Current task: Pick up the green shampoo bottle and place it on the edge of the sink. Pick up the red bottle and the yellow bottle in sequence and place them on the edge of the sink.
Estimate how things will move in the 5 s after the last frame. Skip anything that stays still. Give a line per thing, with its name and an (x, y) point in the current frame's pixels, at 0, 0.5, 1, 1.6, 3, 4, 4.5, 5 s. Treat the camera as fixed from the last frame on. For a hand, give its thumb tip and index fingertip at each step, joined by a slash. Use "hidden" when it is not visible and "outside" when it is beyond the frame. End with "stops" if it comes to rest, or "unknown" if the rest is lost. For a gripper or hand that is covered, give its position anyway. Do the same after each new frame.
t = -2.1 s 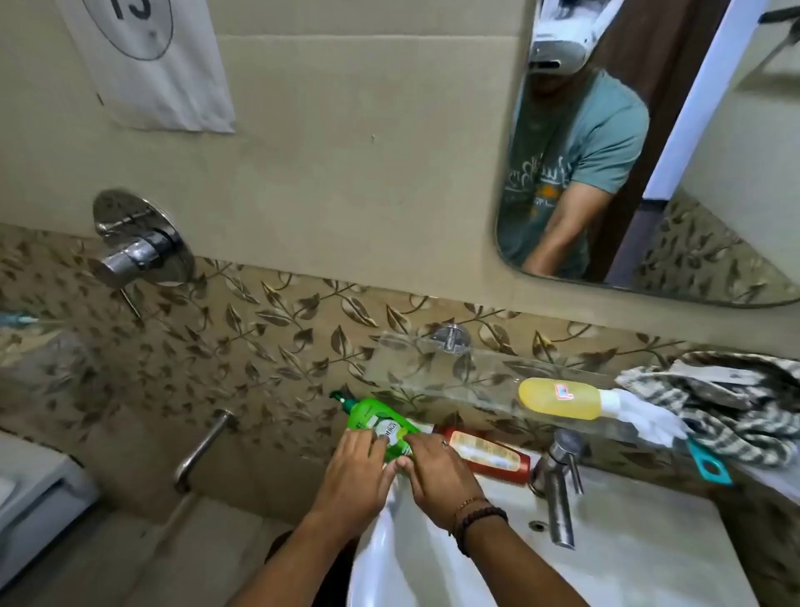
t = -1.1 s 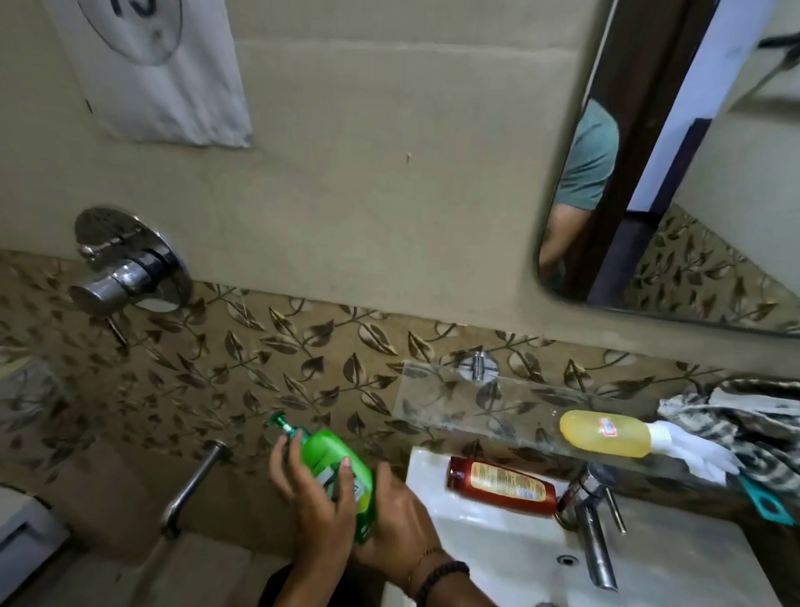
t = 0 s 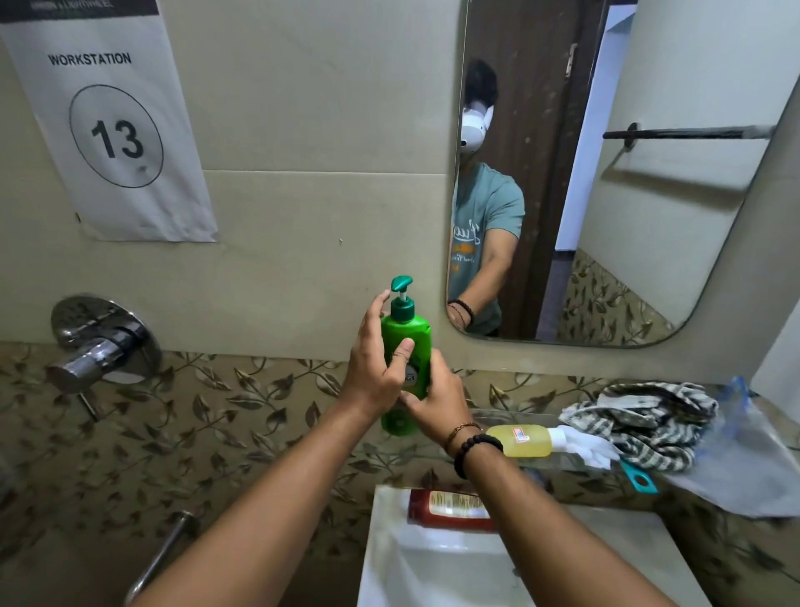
green pump shampoo bottle: (406, 365) (426, 368) stops
red bottle: (455, 509) (455, 509) (452, 518) (450, 504) (466, 383) stops
small yellow bottle with white cap: (524, 441) (524, 441) (524, 441) (524, 441) (524, 441) (539, 396) (537, 408) (546, 408)
left hand: (409, 339)/(386, 292) (446, 514)/(453, 509) (441, 535)/(446, 485) (448, 515)/(446, 473) (458, 385)/(450, 385) (535, 442)/(522, 430) (512, 431)/(511, 427) (511, 438)/(503, 443)
right hand: (397, 392)/(410, 357) (455, 520)/(447, 502) (467, 524)/(456, 490) (456, 535)/(458, 508) (455, 407)/(463, 370) (513, 427)/(531, 395) (505, 422)/(526, 404) (542, 429)/(546, 386)

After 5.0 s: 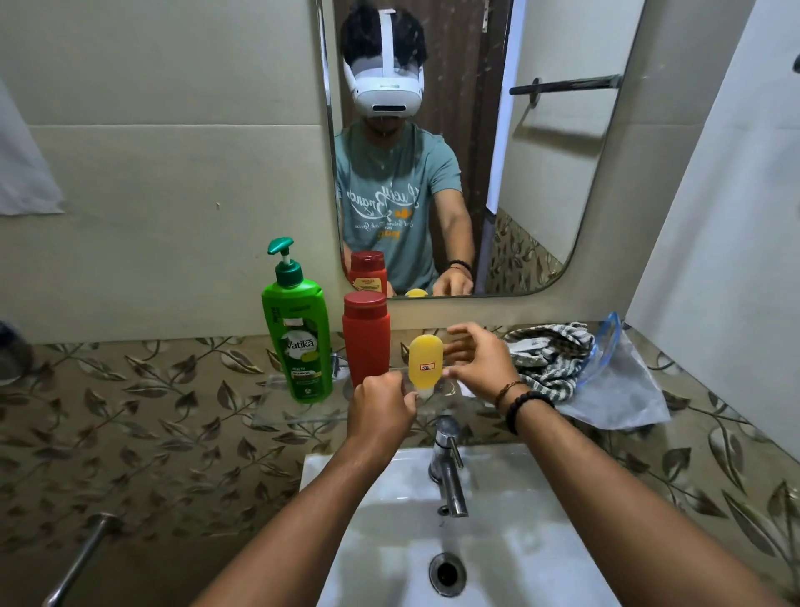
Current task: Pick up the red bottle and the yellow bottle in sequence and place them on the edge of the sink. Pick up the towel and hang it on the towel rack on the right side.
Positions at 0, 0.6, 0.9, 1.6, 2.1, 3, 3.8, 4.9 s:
checkered towel: (550, 357) (540, 351) (532, 354) (546, 325) (558, 247) (735, 232) outside outside
left hand: (415, 390)/(407, 396) (456, 387)/(440, 394) (464, 387)/(449, 395) (524, 302)/(523, 282) (535, 167)/(533, 188) unknown
right hand: (445, 378)/(449, 338) (498, 371)/(500, 342) (502, 369)/(511, 347) (550, 259)/(545, 261) (673, 104)/(674, 84) unknown

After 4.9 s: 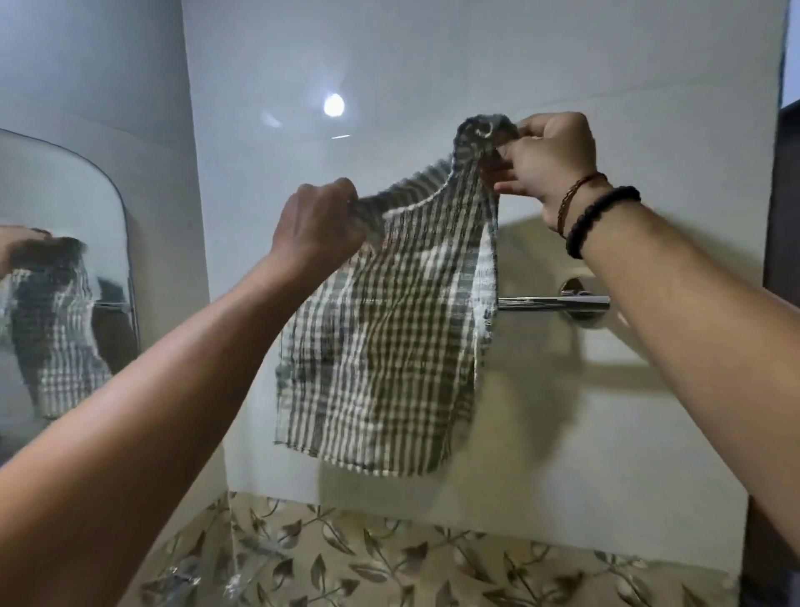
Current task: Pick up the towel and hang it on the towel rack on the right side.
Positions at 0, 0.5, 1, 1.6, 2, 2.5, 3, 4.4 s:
checkered towel: (394, 325) (430, 401) (435, 407) (413, 409) (413, 404) (420, 409) (438, 405) (320, 463)
left hand: (362, 218)/(353, 198) (366, 264)/(364, 283) (335, 309)/(336, 301) (284, 300)/(309, 290) (291, 295)/(300, 295) (291, 300)/(307, 303) (296, 297)/(302, 298) (274, 300)/(261, 289)
right hand: (493, 144)/(495, 150) (474, 275)/(488, 285) (491, 311)/(494, 303) (572, 297)/(577, 297) (496, 293)/(499, 292) (508, 298)/(510, 303) (539, 284)/(525, 294) (285, 301)/(315, 294)

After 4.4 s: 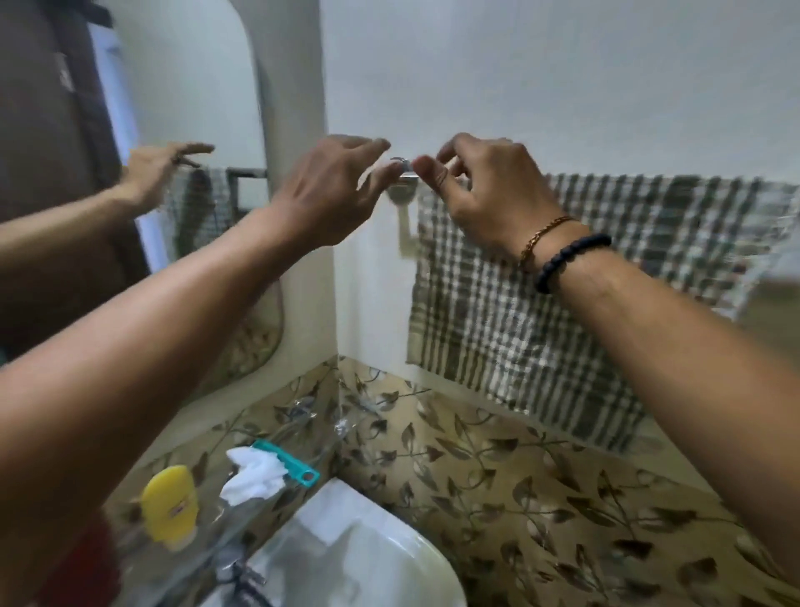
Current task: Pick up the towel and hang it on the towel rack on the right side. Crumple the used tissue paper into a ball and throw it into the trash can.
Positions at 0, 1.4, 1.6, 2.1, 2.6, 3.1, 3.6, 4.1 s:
white tissue paper: (254, 474) (245, 478) (239, 473) (242, 478) (223, 550) outside hidden outside
left hand: (399, 158)/(383, 150) (242, 510)/(235, 518) (266, 548)/(262, 551) outside outside outside unknown
right hand: (415, 156)/(442, 159) (246, 493)/(256, 479) (253, 474)/(258, 470) (252, 477)/(261, 476) (229, 535)/(216, 543) outside unknown

